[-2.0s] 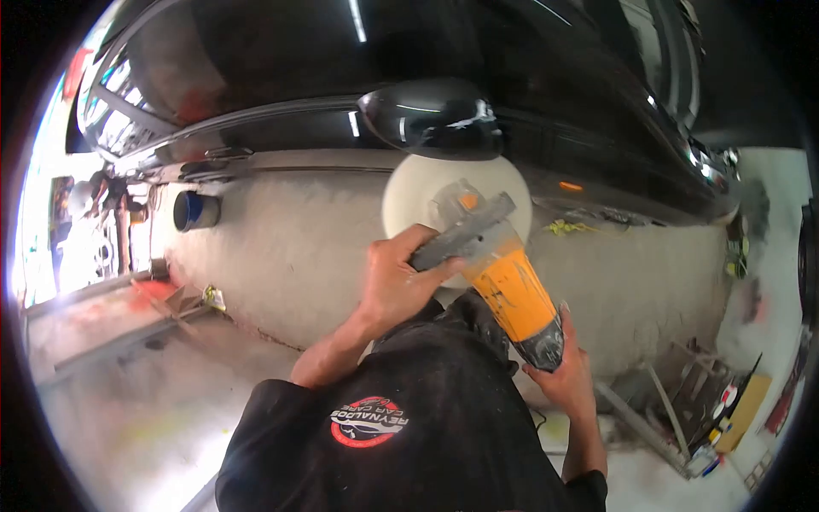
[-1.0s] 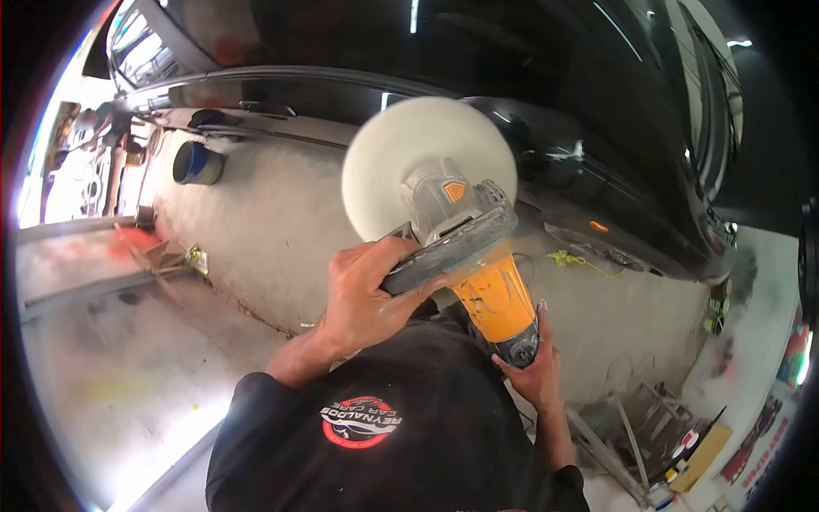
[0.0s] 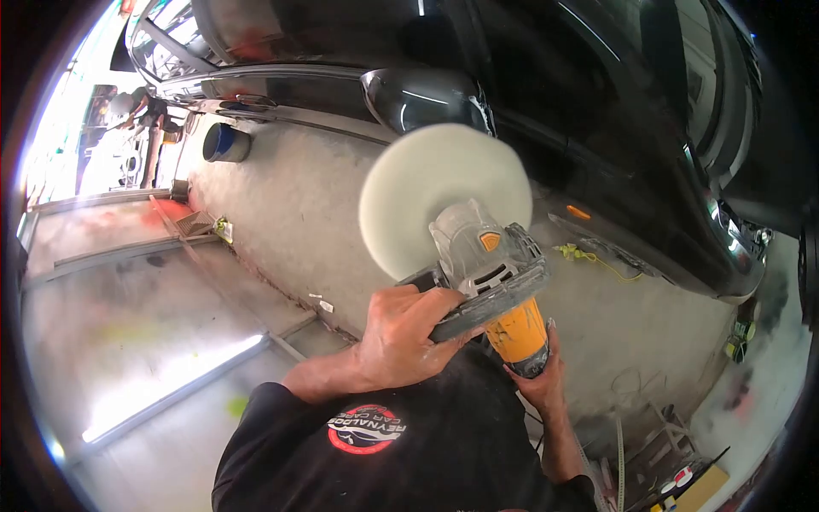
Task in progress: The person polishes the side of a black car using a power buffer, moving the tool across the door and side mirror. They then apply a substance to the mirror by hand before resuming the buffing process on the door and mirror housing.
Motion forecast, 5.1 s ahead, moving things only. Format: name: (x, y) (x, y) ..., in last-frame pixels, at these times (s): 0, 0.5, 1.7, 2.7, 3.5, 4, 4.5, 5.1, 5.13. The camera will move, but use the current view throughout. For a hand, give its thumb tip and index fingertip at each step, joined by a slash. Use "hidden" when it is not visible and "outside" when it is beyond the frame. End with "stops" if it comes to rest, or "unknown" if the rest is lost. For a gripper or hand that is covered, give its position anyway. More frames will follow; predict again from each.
orange power buffer with white pad: (484, 262) (502, 268) (557, 247) (542, 231) (536, 233) (536, 227) (549, 267) (550, 290) (550, 293)
left hand: (472, 329)/(455, 305) (518, 341)/(507, 320) (496, 315)/(496, 290) (473, 263)/(466, 248) (475, 252)/(462, 237) (471, 246)/(457, 232) (492, 278)/(477, 267) (488, 306)/(488, 292) (492, 308)/(490, 296)
right hand: (506, 367)/(551, 320) (527, 364)/(565, 307) (535, 351)/(593, 321) (545, 339)/(599, 311) (549, 348)/(598, 319) (551, 348)/(600, 320) (555, 369)/(600, 348) (545, 382)/(593, 365) (545, 384)/(592, 367)

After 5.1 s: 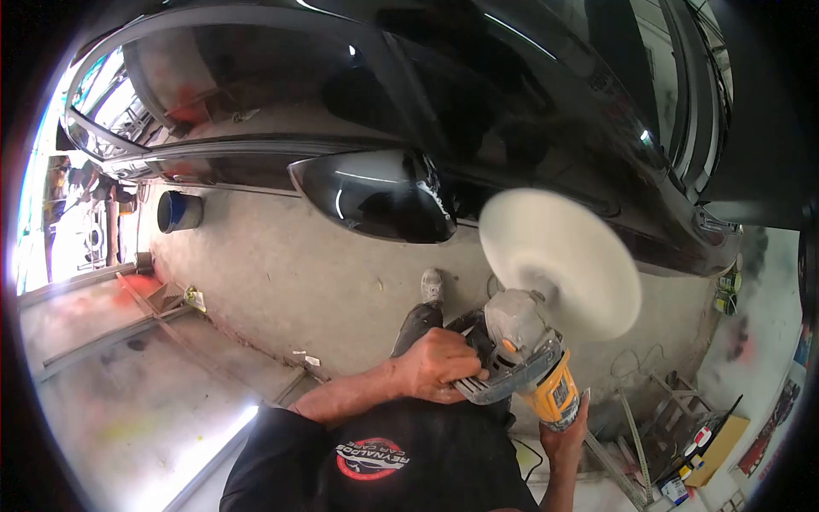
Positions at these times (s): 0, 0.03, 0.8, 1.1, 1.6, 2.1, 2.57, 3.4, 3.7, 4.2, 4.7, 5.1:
orange power buffer with white pad: (531, 339) (532, 342) (507, 292) (508, 293) (508, 295) (504, 293) (499, 285) (500, 306) (498, 330) (527, 318) (513, 300) (507, 283)
left hand: (473, 385)/(471, 374) (478, 387)/(473, 377) (453, 326)/(434, 324) (452, 327)/(435, 321) (455, 334)/(442, 325) (444, 347)/(428, 343) (443, 336)/(425, 328) (449, 366)/(434, 357) (451, 389)/(437, 381) (476, 387)/(461, 382) (455, 367)/(440, 365) (439, 365)/(417, 361)
right hand: (543, 414)/(585, 388) (543, 416)/(586, 391) (542, 391)/(582, 359) (543, 396)/(582, 361) (546, 394)/(584, 362) (558, 390)/(597, 357) (555, 383)/(591, 350) (539, 406)/(578, 372) (528, 417)/(567, 388) (553, 417)/(593, 384) (565, 413)/(606, 371) (571, 404)/(617, 364)

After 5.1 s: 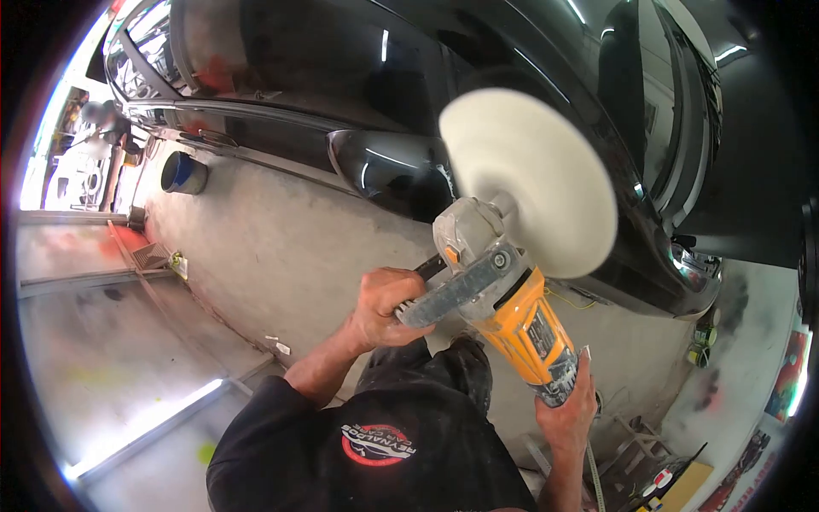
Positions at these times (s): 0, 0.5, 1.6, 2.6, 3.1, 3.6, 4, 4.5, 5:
orange power buffer with white pad: (496, 259) (491, 315) (442, 341) (491, 303) (509, 281) (508, 259) (510, 253) (513, 262) (514, 285)
left hand: (432, 315)/(415, 306) (436, 363)/(423, 355) (459, 423)/(447, 379) (550, 361)/(554, 323) (582, 319)/(578, 288) (580, 289)/(576, 263) (579, 279)/(572, 251) (571, 286)/(571, 259) (571, 307)/(570, 278)
right hand: (540, 389)/(585, 349) (534, 420)/(574, 386) (484, 413)/(500, 364) (494, 407)/(501, 363) (516, 397)/(509, 356) (518, 380)/(505, 341) (525, 376)/(510, 336) (531, 381)/(519, 342) (531, 393)/(521, 357)

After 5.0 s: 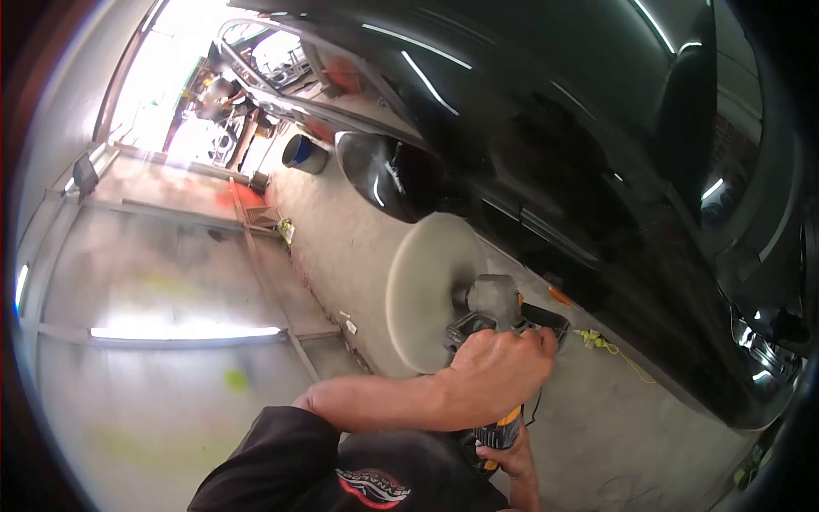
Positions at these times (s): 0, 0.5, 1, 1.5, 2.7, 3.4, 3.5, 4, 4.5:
orange power buffer with white pad: (489, 320) (475, 318) (475, 292) (462, 271) (432, 305) (478, 277) (477, 276) (444, 319) (363, 313)
left hand: (522, 368)/(536, 329) (497, 376)/(510, 340) (520, 329)/(519, 313) (516, 292)/(511, 281) (463, 328)/(481, 325) (544, 257)/(563, 233) (548, 257)/(567, 231) (484, 342)/(497, 327) (297, 365)/(293, 340)
right hand: (476, 451)/(496, 408) (461, 452)/(486, 412) (488, 449)/(501, 413) (487, 447)/(503, 404) (408, 469)/(437, 437) (509, 443)/(513, 405) (510, 441)/(511, 403) (475, 472)/(493, 432) (399, 471)/(449, 440)

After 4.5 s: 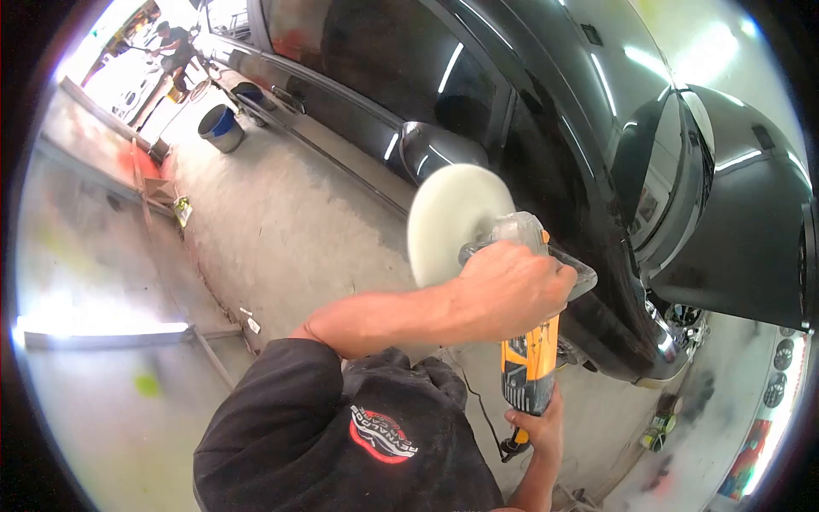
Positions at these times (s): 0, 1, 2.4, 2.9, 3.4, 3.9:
orange power buffer with white pad: (514, 275) (456, 252) (399, 218) (343, 177) (305, 184) (318, 196)
left hand: (546, 301)/(541, 284) (443, 290)/(439, 255) (374, 233)/(378, 196) (292, 182)/(295, 158) (251, 180)/(255, 158) (271, 202)/(270, 179)
right hand: (508, 412)/(530, 375) (397, 382)/(452, 363) (317, 336)/(375, 335) (268, 284)/(322, 289) (232, 248)/(272, 267) (247, 230)/(285, 254)

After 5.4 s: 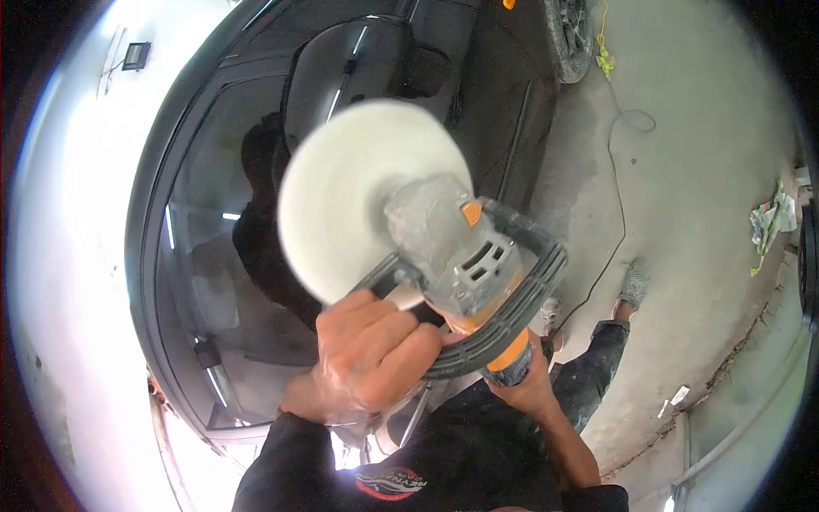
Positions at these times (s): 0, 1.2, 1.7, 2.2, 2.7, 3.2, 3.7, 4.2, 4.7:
orange power buffer with white pad: (442, 243) (505, 187) (531, 161) (549, 107) (534, 113) (520, 138) (484, 209) (501, 190) (527, 116)
left hand: (437, 332)/(416, 345) (484, 225)/(469, 215) (515, 195)/(504, 184) (538, 130)/(529, 117) (543, 141)/(531, 126) (531, 185)/(521, 166) (489, 270)/(481, 258) (514, 254)/(502, 240) (558, 142)/(551, 116)
right hand: (485, 377)/(517, 322) (565, 320)/(587, 257) (600, 287)/(615, 230) (626, 235)/(631, 181) (593, 246)/(605, 195) (569, 275)/(591, 224) (529, 334)/(552, 284) (542, 326)/(563, 276) (570, 274)/(589, 220)

